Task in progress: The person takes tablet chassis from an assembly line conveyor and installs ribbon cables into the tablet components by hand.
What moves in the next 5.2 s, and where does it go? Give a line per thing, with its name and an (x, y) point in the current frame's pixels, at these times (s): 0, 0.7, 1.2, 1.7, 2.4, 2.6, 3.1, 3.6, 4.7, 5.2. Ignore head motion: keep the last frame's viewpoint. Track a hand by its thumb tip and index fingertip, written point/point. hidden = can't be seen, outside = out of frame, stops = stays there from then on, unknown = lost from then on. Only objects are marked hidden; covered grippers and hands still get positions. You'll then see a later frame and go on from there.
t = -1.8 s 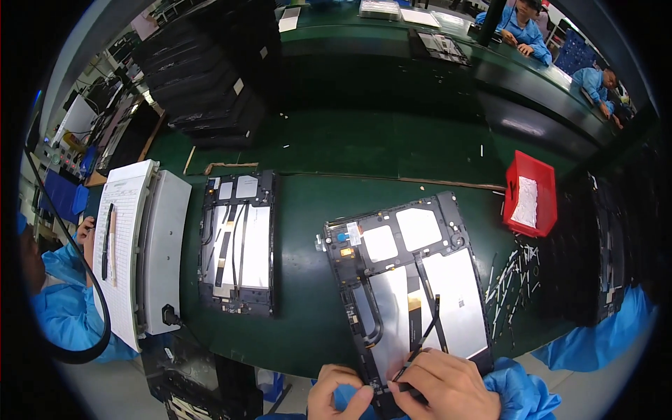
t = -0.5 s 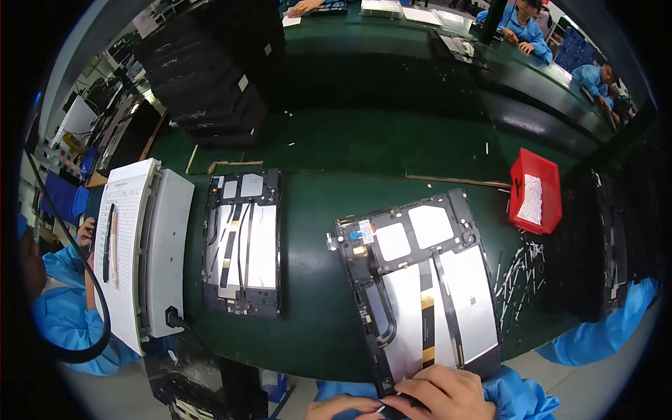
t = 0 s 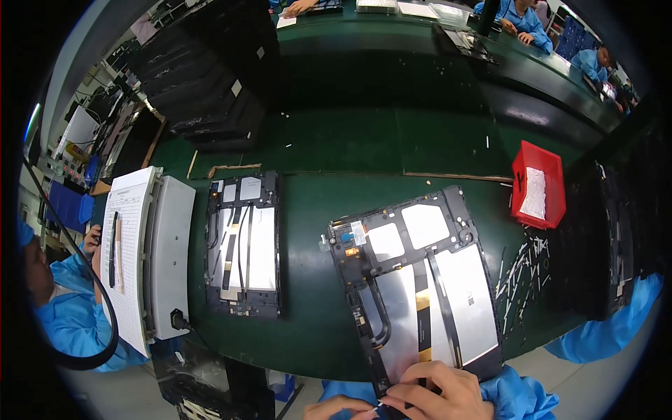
thin black ribbon cable: (384, 406) hidden hidden (399, 367) (389, 364) (392, 367) (402, 357) (401, 353) (405, 314) (406, 322)
left hand: (372, 415)/(370, 410) (400, 419)/(409, 413) (397, 362)/(391, 359) (399, 362)/(400, 357) (390, 359)/(389, 355) (393, 360)/(393, 351) (407, 342)/(410, 334) (406, 341)/(406, 332) (401, 353)/(392, 329) (410, 367)/(406, 313)
right hand: (399, 404)/(403, 390) (481, 376)/(484, 367) (473, 358)/(466, 332) (419, 393)/(420, 382) (418, 390)/(419, 382) (417, 391)/(416, 384) (415, 392)/(418, 385) (414, 392)/(419, 384) (416, 393)/(407, 369) (422, 394)/(406, 374)

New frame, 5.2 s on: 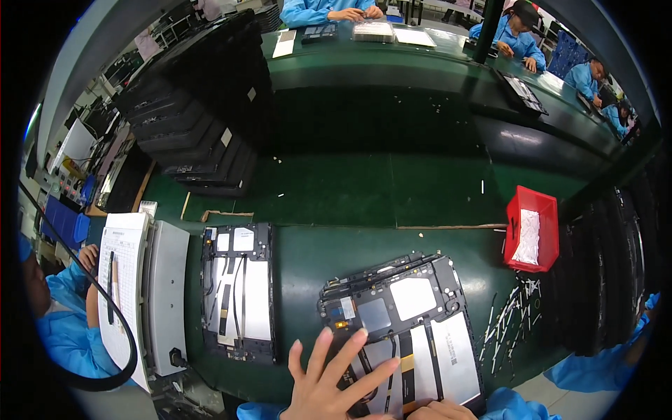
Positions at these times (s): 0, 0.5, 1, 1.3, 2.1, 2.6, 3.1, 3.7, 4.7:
thin black ribbon cable: (393, 373) (392, 376) (387, 377) (389, 381) (390, 388) outside outside (385, 419) (390, 394)
small black pry tool: hidden hidden hidden hidden (416, 380) outside hidden hidden hidden
left hand: (396, 414)/(392, 366) (391, 390)/(394, 350) (385, 384)/(376, 348) (378, 387)/(367, 349) (369, 398)/(349, 369) outside/(391, 411) outside (380, 413)/(378, 404) (389, 389)/(395, 384)
right hand: outside/(391, 419) outside outside outside/(416, 405) (391, 393)/(395, 380) outside (448, 417)/(436, 386) outside outside

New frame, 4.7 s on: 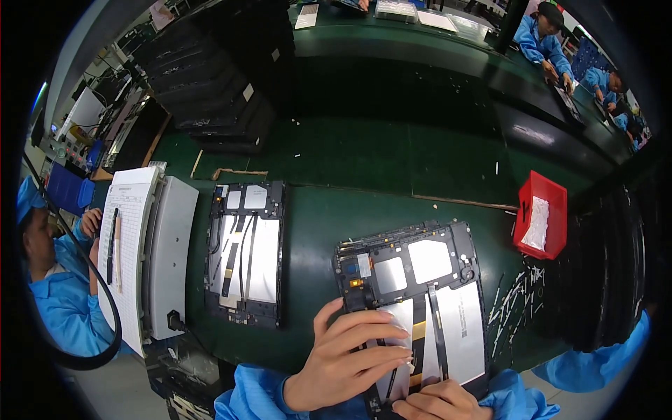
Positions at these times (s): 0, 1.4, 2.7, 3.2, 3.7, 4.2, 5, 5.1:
black tablet chassis with silver panel: (414, 318) (414, 317) (413, 317) (408, 318) (407, 316) (422, 317) (419, 100) (401, 106)
thin black ribbon cable: (396, 367) (402, 344) (400, 346) (396, 348) (394, 348) (403, 346) (398, 87) (383, 97)
small black pry tool: hidden hidden (460, 339) (425, 345) (458, 358) (453, 414) (533, 344) (524, 346)
left hand: (397, 361)/(404, 356) (407, 357)/(401, 340) outside/(386, 385) outside/(387, 377) (395, 391)/(393, 335) (377, 361)/(381, 314) (378, 108)/(370, 91) (374, 115)/(364, 100)
right hand: (418, 416)/(404, 402) (411, 412)/(406, 405) (424, 360)/(404, 337) (416, 342)/(404, 330) (420, 356)/(424, 328) (426, 405)/(434, 374) (520, 332)/(521, 321) (516, 334)/(516, 326)

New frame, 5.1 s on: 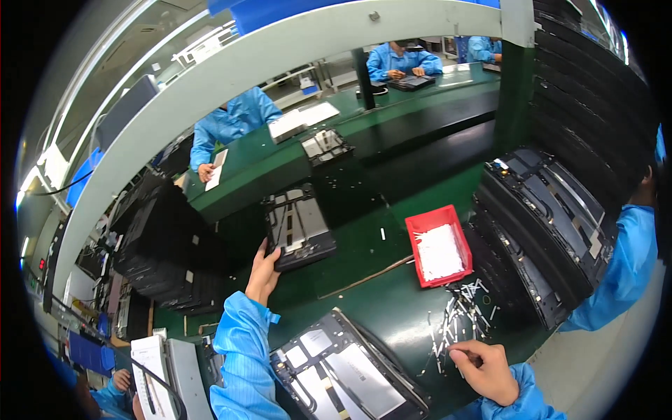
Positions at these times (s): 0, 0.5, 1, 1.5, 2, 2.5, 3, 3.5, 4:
thin black ribbon cable: hidden hidden hidden (470, 342) (453, 341) outside outside (377, 419) (368, 400)
small black pry tool: (472, 359) hidden hidden hidden (495, 344) outside outside outside outside
left hand: (278, 247)/(271, 235) (236, 286)/(242, 267) outside outside outside/(454, 393) outside outside outside outside
right hand: (453, 355)/(452, 348) (460, 343)/(467, 338) (457, 345)/(466, 341) (467, 367)/(480, 364) (476, 358)/(471, 360) outside outside outside outside

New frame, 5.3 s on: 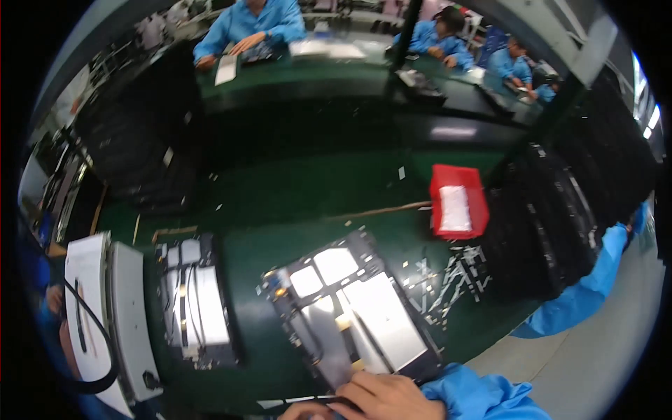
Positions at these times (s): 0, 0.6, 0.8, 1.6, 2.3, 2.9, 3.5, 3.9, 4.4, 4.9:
thin black ribbon cable: (310, 399) hidden hidden hidden hidden (343, 389) (346, 370) (346, 370) (341, 340) (345, 348)
left hand: (326, 411)/(329, 407) outside/(330, 417) outside/(329, 412) (341, 407)/(338, 400) (332, 385)/(319, 374) (344, 380)/(342, 374) (346, 356)/(346, 354) (345, 356)/(346, 354) (348, 365)/(337, 346) (340, 401)/(346, 354)
right hand: (347, 409)/(349, 398) outside/(340, 412) outside/(339, 419) (501, 231)/(501, 212) (369, 411)/(356, 397) (377, 404)/(361, 392) (375, 405)/(358, 394) (377, 406)/(358, 394) (372, 400)/(361, 392) outside/(358, 399)

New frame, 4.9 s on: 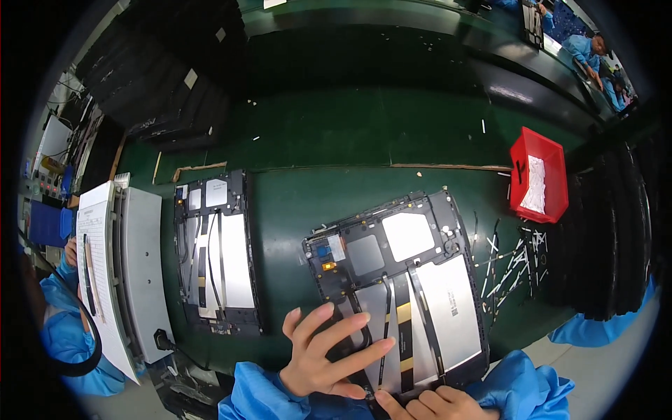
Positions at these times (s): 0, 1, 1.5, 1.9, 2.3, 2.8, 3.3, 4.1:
black tablet chassis with silver panel: (397, 297) (391, 299) (387, 298) (390, 299) (415, 296) (396, 277) (393, 71) (392, 77)
thin black ribbon cable: (385, 334) (382, 352) (381, 334) (384, 332) (391, 344) (371, 339) (371, 193) (365, 69)
small black pry tool: hidden hidden (403, 323) (401, 320) hidden hidden hidden (496, 288)
left hand: (371, 401)/(385, 342) (377, 402)/(376, 370) (378, 408)/(374, 360) (383, 414)/(376, 353) (398, 358)/(398, 306) (387, 399)/(344, 350) (368, 76)/(356, 63) (377, 399)/(389, 365)
right hand: outside/(388, 394) (411, 363)/(404, 349) (384, 326)/(398, 313) (384, 326)/(399, 309) (481, 339)/(500, 303) (471, 325)/(475, 301) (508, 316)/(506, 311) (494, 286)/(497, 285)

